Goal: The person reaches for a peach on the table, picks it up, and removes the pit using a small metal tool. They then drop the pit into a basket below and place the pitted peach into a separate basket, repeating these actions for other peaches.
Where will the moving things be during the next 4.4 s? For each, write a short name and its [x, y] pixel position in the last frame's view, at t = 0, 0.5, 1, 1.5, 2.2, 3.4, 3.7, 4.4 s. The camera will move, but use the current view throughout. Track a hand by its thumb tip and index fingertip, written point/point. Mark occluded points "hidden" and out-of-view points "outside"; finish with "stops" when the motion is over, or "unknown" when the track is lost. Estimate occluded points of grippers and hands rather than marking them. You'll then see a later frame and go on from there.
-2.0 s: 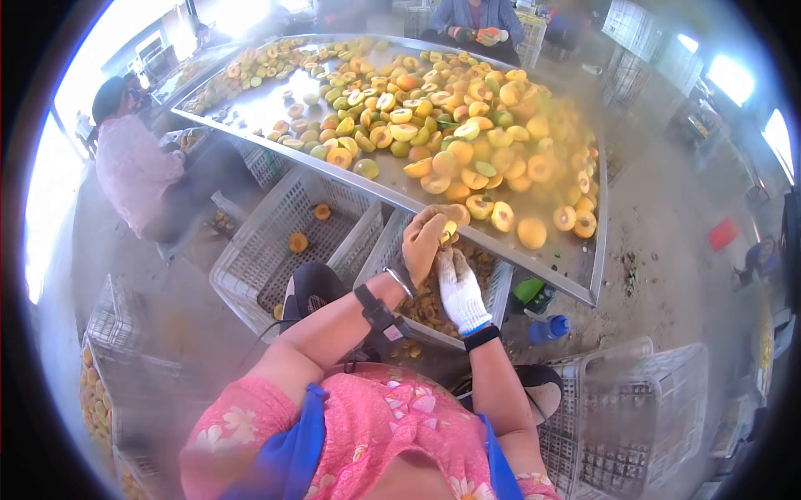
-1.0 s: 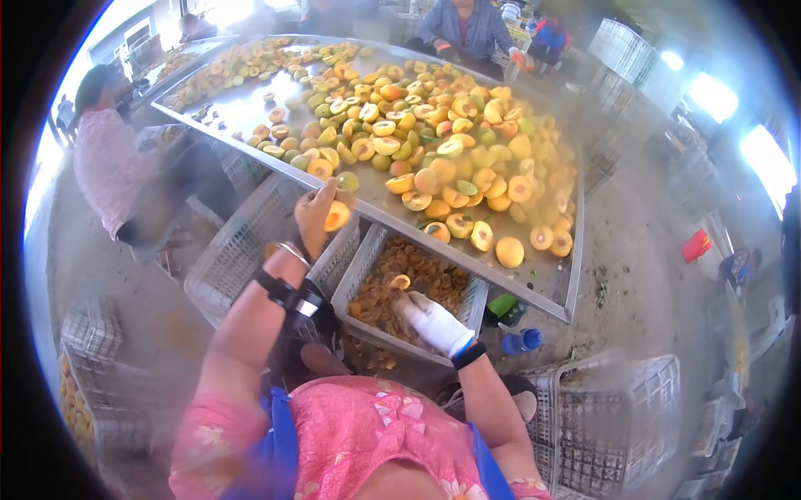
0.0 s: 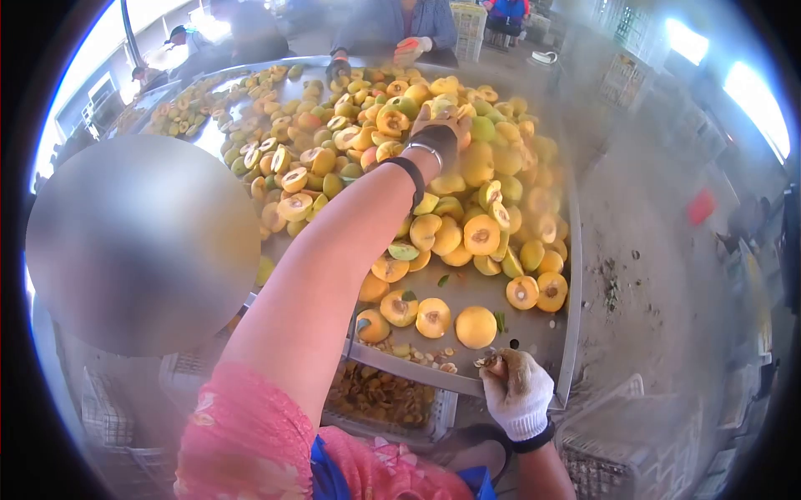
small metal pitting tool: [488, 362] [489, 363] [468, 407] [385, 418] [344, 421] [317, 431] [325, 422] [329, 405]
large blushed peach half: [443, 112] [419, 142] [316, 330] [344, 428] [323, 411] [332, 407] [339, 376] [319, 365]
left hand: [454, 144]/[463, 122] [422, 141]/[421, 126] [288, 324]/[312, 312] [305, 415]/[361, 421] [288, 402]/[315, 399] [308, 398]/[339, 409] [306, 358]/[339, 364] [310, 390]/[302, 360]
right hand: [489, 370]/[500, 360] [490, 367]/[501, 361] [457, 417]/[472, 408] [358, 435]/[379, 415] [347, 440]/[344, 426] [322, 432]/[317, 442] [338, 423]/[322, 435] [330, 426]/[337, 415]

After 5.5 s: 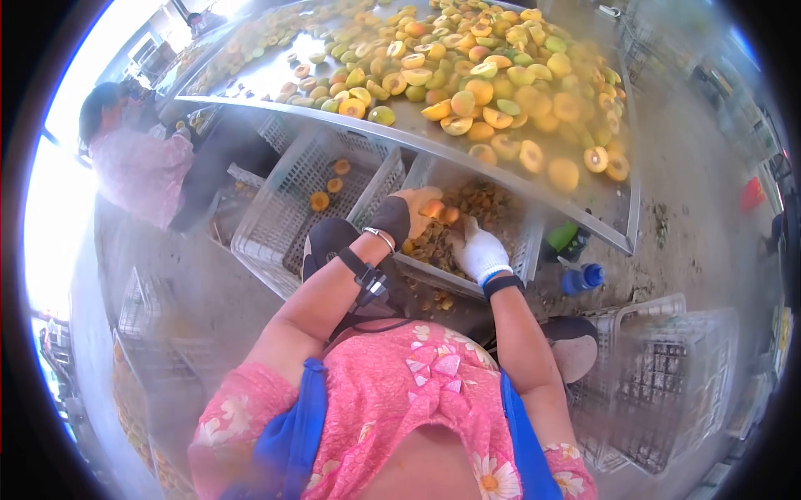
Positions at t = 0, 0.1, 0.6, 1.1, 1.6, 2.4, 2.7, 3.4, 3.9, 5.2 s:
small metal pitting tool: [454, 222] [471, 228] [455, 216] [452, 216] [468, 228] [441, 263] [443, 223] [475, 186] [473, 190] [474, 199]
large blushed peach half: [432, 207] [436, 208] [434, 203] [431, 199] [385, 178] [305, 222] stops
yellow peach half: hidden hidden hidden hidden hidden hidden [457, 117] [454, 162] [465, 175] [348, 147]
left hand: [430, 213]/[438, 195] [433, 213]/[443, 192] [429, 211]/[439, 191] [429, 208]/[437, 186] [386, 178]/[385, 160] [456, 103]/[444, 93] [454, 123]/[446, 100] [457, 162]/[458, 139] [448, 152]/[470, 153] [343, 122]/[352, 127]
right hand: [457, 234]/[469, 227] [466, 234]/[478, 230] [454, 228]/[465, 217] [455, 226]/[466, 219] [466, 235]/[478, 231] [443, 261]/[455, 264] [436, 229]/[447, 225] [470, 197]/[471, 194] [467, 199]/[472, 196] [488, 201]/[464, 208]

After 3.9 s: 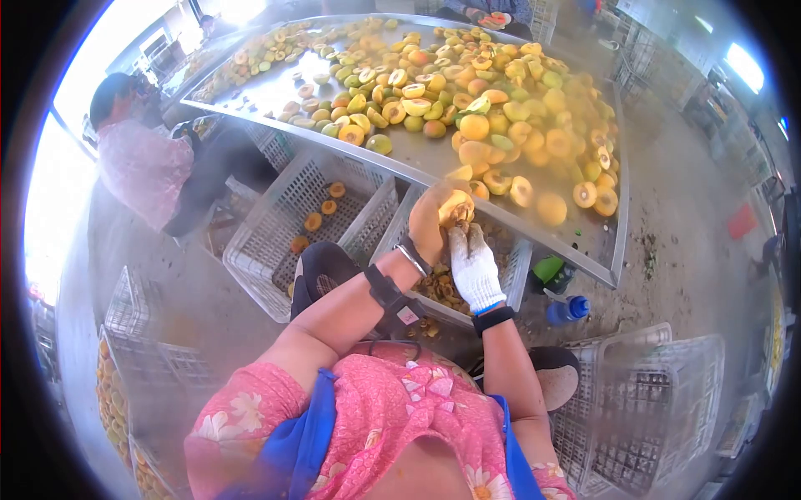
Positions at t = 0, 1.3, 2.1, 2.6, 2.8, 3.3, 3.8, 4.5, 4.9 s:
small metal pitting tool: [463, 224] [463, 232] [449, 213] [465, 219] [465, 223] [449, 232] [446, 240] [431, 248] [454, 244]
yellow peach half: [456, 209] [346, 174] hidden hidden hidden hidden hidden hidden hidden
yellow peach half: hidden hidden [422, 142] [450, 205] [453, 212] [447, 216] [448, 220] [438, 232] [344, 179]
left hand: [441, 186]/[462, 188] [343, 149]/[350, 154] [418, 139]/[426, 129] [453, 197]/[456, 185] [451, 192]/[461, 189] [434, 177]/[456, 194] [440, 186]/[460, 210] [442, 189]/[447, 224] [333, 156]/[345, 159]
right hand: [456, 232]/[461, 229] [477, 235]/[453, 241] [454, 222]/[442, 233] [459, 231]/[460, 228] [454, 238]/[462, 227] [441, 240]/[445, 234] [440, 245]/[432, 244] [444, 245]/[427, 262] [468, 239]/[446, 250]

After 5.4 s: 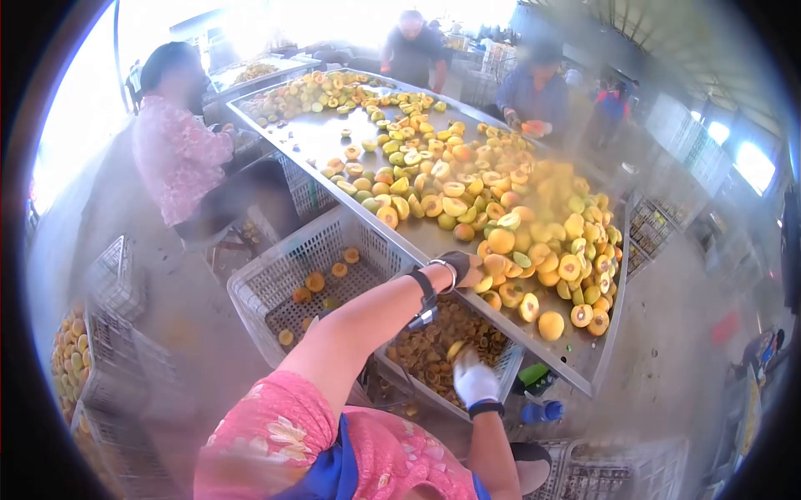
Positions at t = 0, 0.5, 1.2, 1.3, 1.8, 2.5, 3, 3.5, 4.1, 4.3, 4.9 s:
small metal pitting tool: [459, 355] [460, 351] [484, 332] [482, 327] [482, 323] [467, 339] [465, 345] [470, 330] [474, 320] [478, 324] [469, 326]
yellow peach half: [482, 282] [480, 288] [487, 270] [475, 272] [483, 314] [478, 326] [446, 300] hidden hidden hidden hidden
greenish yellow peach half: hidden hidden hidden hidden [444, 257] [444, 257] [444, 257] [438, 242] [466, 277] [469, 304] [464, 313]
left hand: [478, 278]/[474, 273] [485, 299]/[475, 287] [488, 264]/[490, 257] [472, 265]/[482, 261] [481, 303]/[494, 299] [487, 300]/[485, 323] [437, 267]/[459, 283] [451, 255]/[443, 240] [459, 261]/[474, 261] [464, 289]/[481, 289] [470, 302]/[483, 306]
right hand: [459, 360]/[467, 362] [451, 358]/[460, 359] [476, 341]/[476, 335] [477, 341]/[477, 333] [476, 340]/[479, 332] [464, 345]/[452, 348] [478, 348]/[457, 358] [481, 336]/[459, 340] [471, 332]/[463, 335] [470, 336]/[465, 334] [466, 337]/[461, 331]

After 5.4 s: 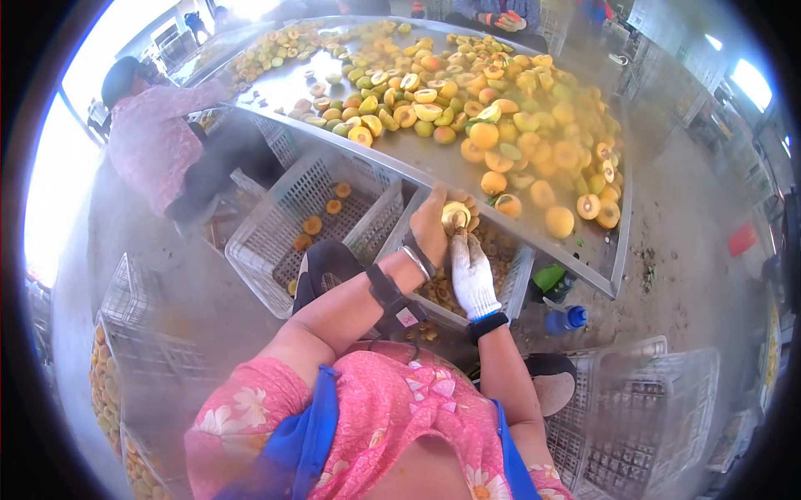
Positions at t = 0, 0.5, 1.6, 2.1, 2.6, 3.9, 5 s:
small metal pitting tool: [461, 229] [453, 231] [435, 252] [465, 273] [501, 259] [444, 314] hidden
greenish yellow peach half: [456, 216] [451, 219] [444, 236] [330, 215] stops
white basket of peach pits: [458, 266] [458, 266] [458, 266] [458, 266] [458, 266] [448, 257] [448, 292]
left hand: [439, 184]/[460, 197] [441, 182]/[462, 202] [426, 188]/[444, 221] [417, 257]/[409, 249] [444, 308]/[442, 297] [402, 166]/[407, 148] [412, 148]/[400, 155]
right hand: [458, 239]/[457, 233] [451, 241]/[445, 240] [448, 254]/[430, 272] [457, 282]/[471, 277] [493, 267]/[494, 265] [433, 328]/[446, 318] [435, 341]/[439, 345]

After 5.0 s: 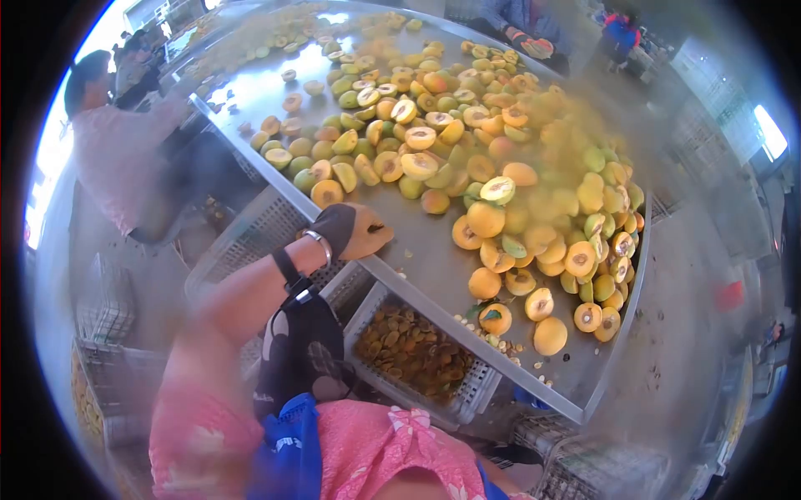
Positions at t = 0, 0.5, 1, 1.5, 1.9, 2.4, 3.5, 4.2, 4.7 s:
small metal pitting tool: hidden [377, 410] [449, 377] [423, 374] [420, 376] [421, 381] [452, 383] [431, 364] [414, 372]
peach half with leaf: hidden hidden hidden hidden [532, 169] [459, 215] [467, 242] [417, 357] [410, 373]
left hand: [388, 233]/[373, 235] [377, 242]/[370, 239] [422, 220]/[420, 209] [533, 170]/[527, 148] [545, 181]/[531, 163] [475, 220]/[476, 216] [479, 235]/[477, 218] [426, 358]/[425, 339] [408, 330]/[429, 358]
right hand: [397, 408]/[401, 409] [382, 430]/[395, 420] [438, 390]/[453, 376] [415, 385]/[427, 376] [419, 389]/[422, 375] [414, 397]/[419, 378] [436, 396]/[441, 387] [413, 381]/[429, 366] [406, 393]/[409, 375]

